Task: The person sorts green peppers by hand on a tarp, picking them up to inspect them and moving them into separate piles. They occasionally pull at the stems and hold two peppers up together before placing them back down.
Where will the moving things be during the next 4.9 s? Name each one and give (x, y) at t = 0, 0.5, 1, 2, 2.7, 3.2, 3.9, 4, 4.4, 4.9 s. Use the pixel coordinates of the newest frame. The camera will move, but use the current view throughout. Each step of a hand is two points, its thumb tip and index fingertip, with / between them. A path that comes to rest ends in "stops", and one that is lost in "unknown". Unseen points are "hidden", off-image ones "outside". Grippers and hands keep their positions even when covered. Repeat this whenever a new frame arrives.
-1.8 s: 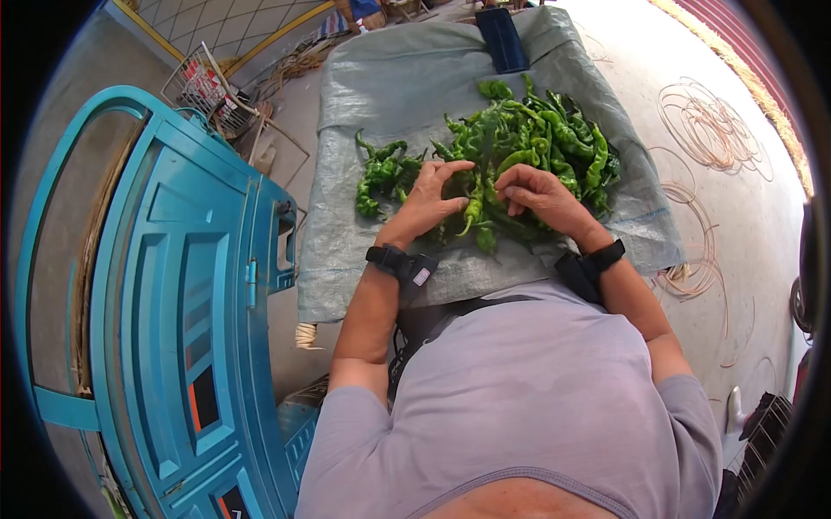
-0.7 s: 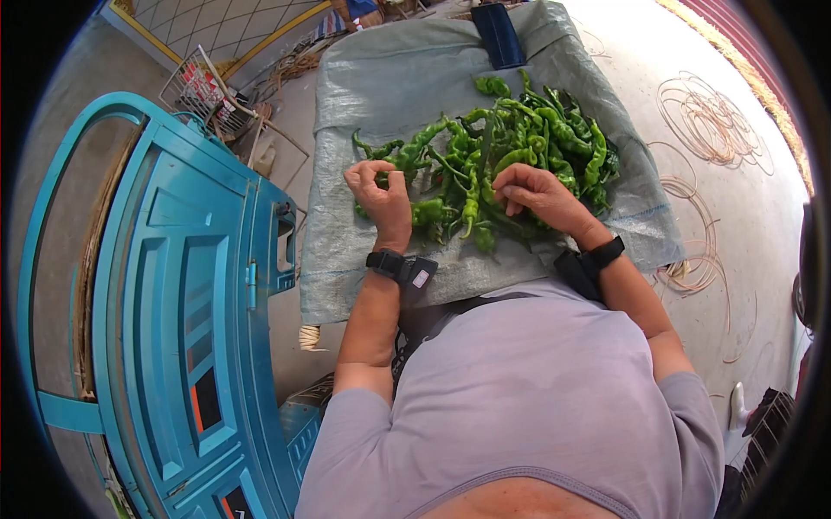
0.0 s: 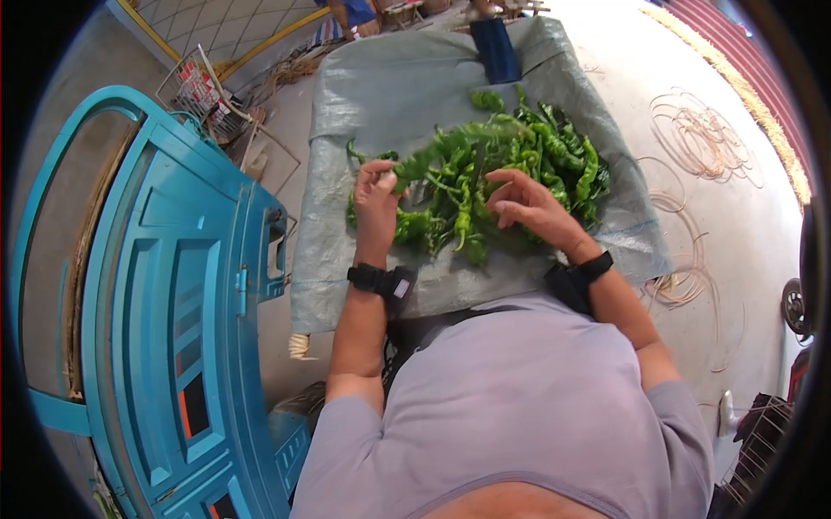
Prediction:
long wrinkled green pepper: (448, 143) (452, 173) (437, 181) (449, 151) (387, 155) stops
stubby green pepper: hidden hidden hidden hidden (454, 173) (458, 184) (472, 166) (461, 165) (377, 177) (354, 239)
left hand: (390, 178)/(388, 165) (394, 175)/(395, 167) (373, 171)/(381, 161) (411, 176)/(423, 167) (453, 183)/(451, 154) (459, 197)/(449, 170) (493, 182)/(488, 171) (481, 174)/(473, 164) (399, 170)/(360, 150) (460, 189)/(448, 165)
right hand: (499, 205)/(489, 183) (526, 168)/(492, 190) (518, 179)/(494, 190) (537, 168)/(510, 163) (529, 173)/(509, 171) (523, 180)/(506, 175) (505, 200)/(497, 215) (504, 201)/(502, 218) (501, 200)/(498, 214) (510, 204)/(502, 211)

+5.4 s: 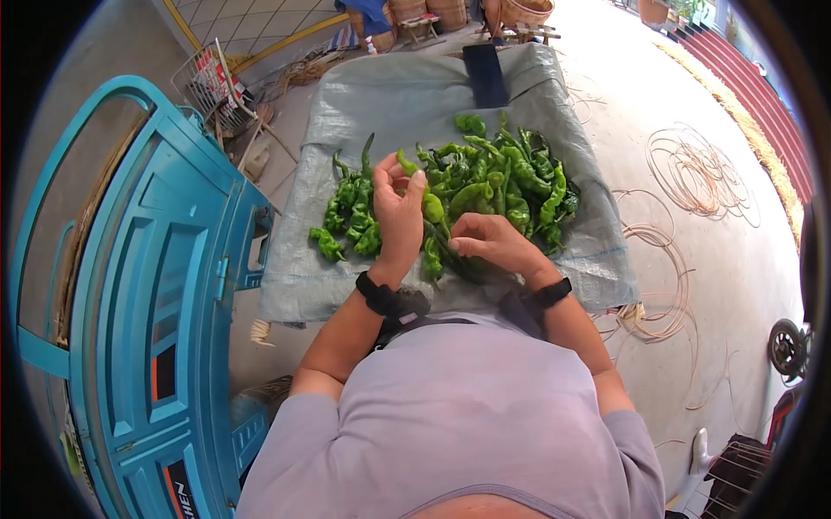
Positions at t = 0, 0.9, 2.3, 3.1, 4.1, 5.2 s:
thin pale green pepper: (427, 199) (392, 187) hidden hidden hidden hidden
broad curved green pepper: (470, 197) (474, 195) (429, 174) hidden hidden hidden
left hand: (420, 173)/(402, 155) (455, 216)/(453, 186) (405, 166)/(412, 171) (447, 235)/(458, 204) (444, 210)/(439, 175) (449, 221)/(456, 193)
right hand: (455, 243)/(456, 245) (461, 225)/(455, 232) (462, 223)/(456, 208) (463, 218)/(452, 216) (473, 213)/(456, 212) (486, 196)/(474, 215)

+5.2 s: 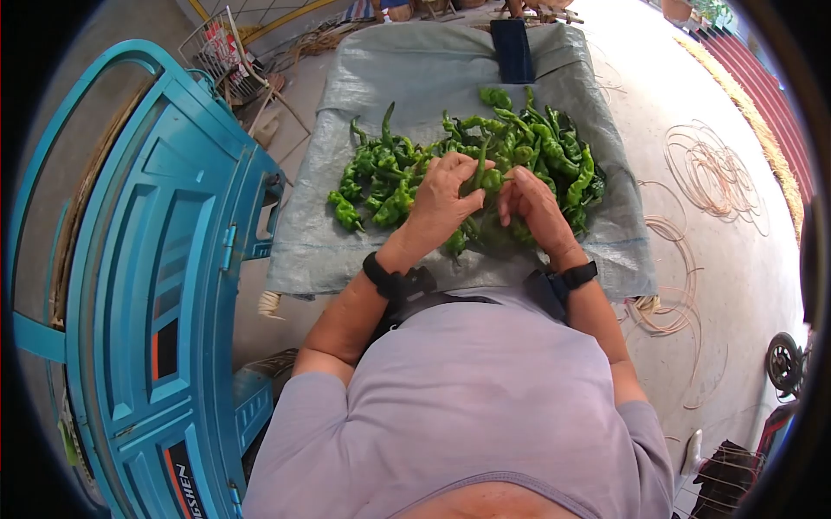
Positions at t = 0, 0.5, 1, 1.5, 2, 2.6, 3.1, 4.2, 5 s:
slim straight green pepper: (480, 166) (411, 133) (458, 169) (399, 128) hidden hidden hidden hidden hidden
small green pepper: hidden hidden hidden hidden hidden (468, 165) (434, 147) hidden hidden
short plump green pepper: (456, 241) (456, 241) (456, 241) (456, 241) (456, 241) (456, 241) (456, 241) (446, 177) hidden
left hand: (479, 195)/(488, 166) (410, 148)/(415, 119) (455, 153)/(462, 143) (417, 149)/(411, 141) (464, 171)/(457, 151) (489, 171)/(474, 147) (451, 152)/(435, 130) (459, 187)/(431, 156) (436, 162)/(432, 126)
right hand: (518, 172)/(505, 191) (508, 183)/(490, 189) (490, 205)/(489, 217) (496, 194)/(483, 203) (494, 198)/(483, 203) (495, 194)/(489, 204) (496, 195)/(485, 194) (493, 199)/(483, 200) (490, 209)/(482, 212)

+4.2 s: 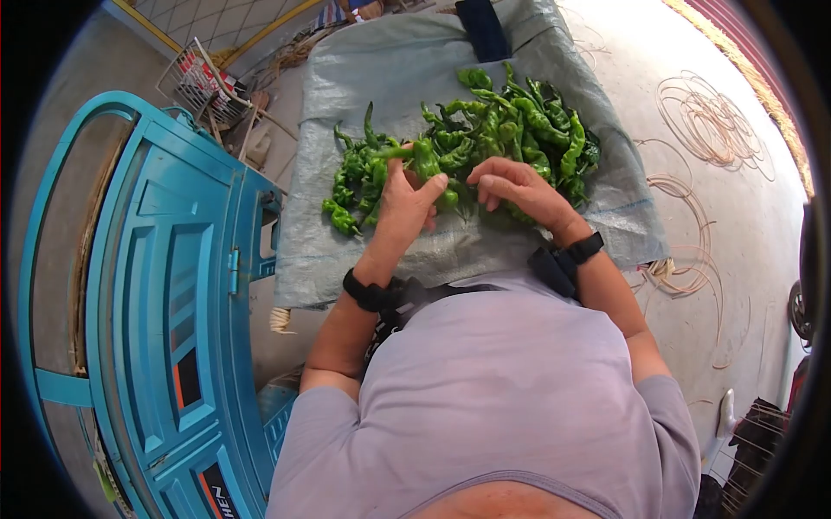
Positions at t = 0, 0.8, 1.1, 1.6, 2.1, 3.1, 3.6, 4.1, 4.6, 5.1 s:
bent light green pepper: hidden hidden hidden hidden hidden hidden hidden hidden (425, 62) (410, 101)
left hand: (444, 176)/(412, 150) (417, 155)/(405, 119) (452, 173)/(455, 149) (447, 182)/(444, 153) (456, 145)/(462, 131) (455, 140)/(449, 121) (433, 136)/(440, 119) (435, 147)/(434, 141) (430, 129)/(429, 125) (439, 128)/(422, 118)
right hand: (481, 183)/(472, 185) (479, 193)/(473, 198) (479, 192)/(474, 196) (479, 191)/(473, 195) (481, 189)/(474, 194) (467, 129)/(452, 112) (471, 105)/(472, 98) (473, 107)/(473, 103) (450, 84)/(460, 67) (426, 118)/(425, 119)

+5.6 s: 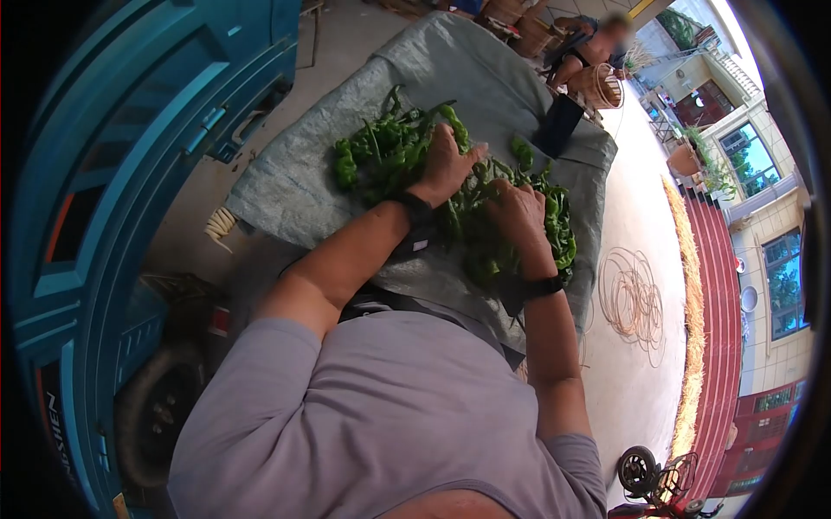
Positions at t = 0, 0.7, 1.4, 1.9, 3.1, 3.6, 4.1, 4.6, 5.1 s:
crinkled green pepper: hidden hidden hidden hidden (560, 196) (489, 203) hidden hidden hidden
left hand: (483, 150)/(454, 132) (477, 145)/(465, 140) (489, 163)/(484, 160) (495, 173)/(491, 133) (490, 169)/(490, 148) (499, 171)/(499, 163) (503, 177)/(500, 179) (483, 173)/(499, 168) (503, 177)/(517, 150)
right hand: (491, 202)/(497, 185) (504, 204)/(506, 177) (504, 247)/(514, 226) (485, 228)/(488, 202) (591, 210)/(588, 203) (494, 207)/(495, 196) (533, 203)/(537, 196) (512, 208)/(513, 198) (527, 188)/(525, 176)

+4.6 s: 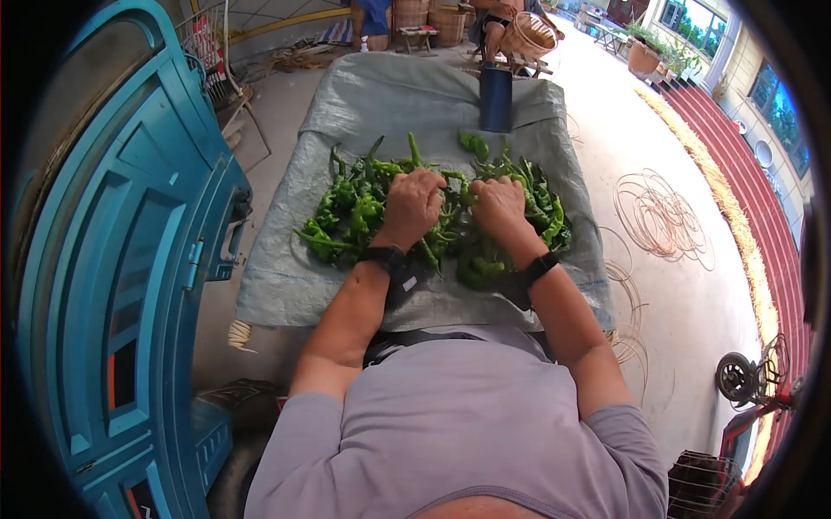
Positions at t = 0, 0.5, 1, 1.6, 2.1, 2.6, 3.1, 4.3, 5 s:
long bright green pepper: hidden (466, 162) (440, 215) (440, 231) (440, 231) (440, 231) (440, 231) hidden hidden
long twisted green pepper: hidden (552, 226) (552, 226) (552, 226) (552, 226) (552, 226) (552, 226) (552, 226) (533, 150)
left hand: (432, 191)/(443, 178) (447, 186)/(447, 155) (444, 184)/(437, 159) (435, 182)/(439, 165) (428, 181)/(431, 170) (460, 196)/(455, 189) (410, 165)/(408, 170) (444, 198)/(451, 164) (437, 190)/(439, 169)
right hand: (480, 204)/(478, 194) (474, 183)/(469, 173) (440, 236)/(451, 191) (469, 243)/(466, 226) (459, 255)/(468, 246) (479, 213)/(483, 207) (504, 206)/(519, 185) (472, 199)/(465, 192) (550, 180)/(552, 181)

